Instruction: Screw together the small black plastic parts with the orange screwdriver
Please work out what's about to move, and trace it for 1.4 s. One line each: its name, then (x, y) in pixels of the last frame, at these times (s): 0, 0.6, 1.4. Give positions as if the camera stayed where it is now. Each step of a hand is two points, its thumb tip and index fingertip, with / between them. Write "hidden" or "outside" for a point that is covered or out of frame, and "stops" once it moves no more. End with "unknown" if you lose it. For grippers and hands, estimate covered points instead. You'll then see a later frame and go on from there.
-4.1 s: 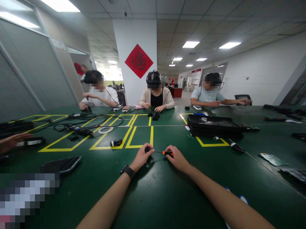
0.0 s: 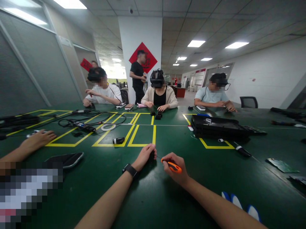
orange and black screwdriver: (165, 162) (165, 152) (166, 155)
small black plastic part assembly: (152, 155) (147, 150) (148, 151)
right hand: (165, 164)/(164, 162) (172, 152)/(168, 150) (169, 155)/(166, 156)

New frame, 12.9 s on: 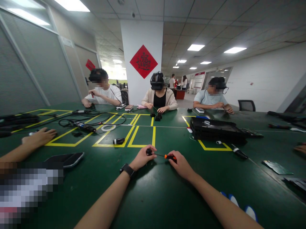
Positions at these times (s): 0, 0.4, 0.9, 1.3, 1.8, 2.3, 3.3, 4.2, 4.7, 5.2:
left hand: (156, 156)/(156, 151) (157, 156)/(156, 151) (157, 156)/(156, 151) (156, 156)/(156, 151) (156, 156)/(156, 151) (154, 153)/(156, 151) (147, 143)/(152, 147) (158, 153)/(156, 152) stops

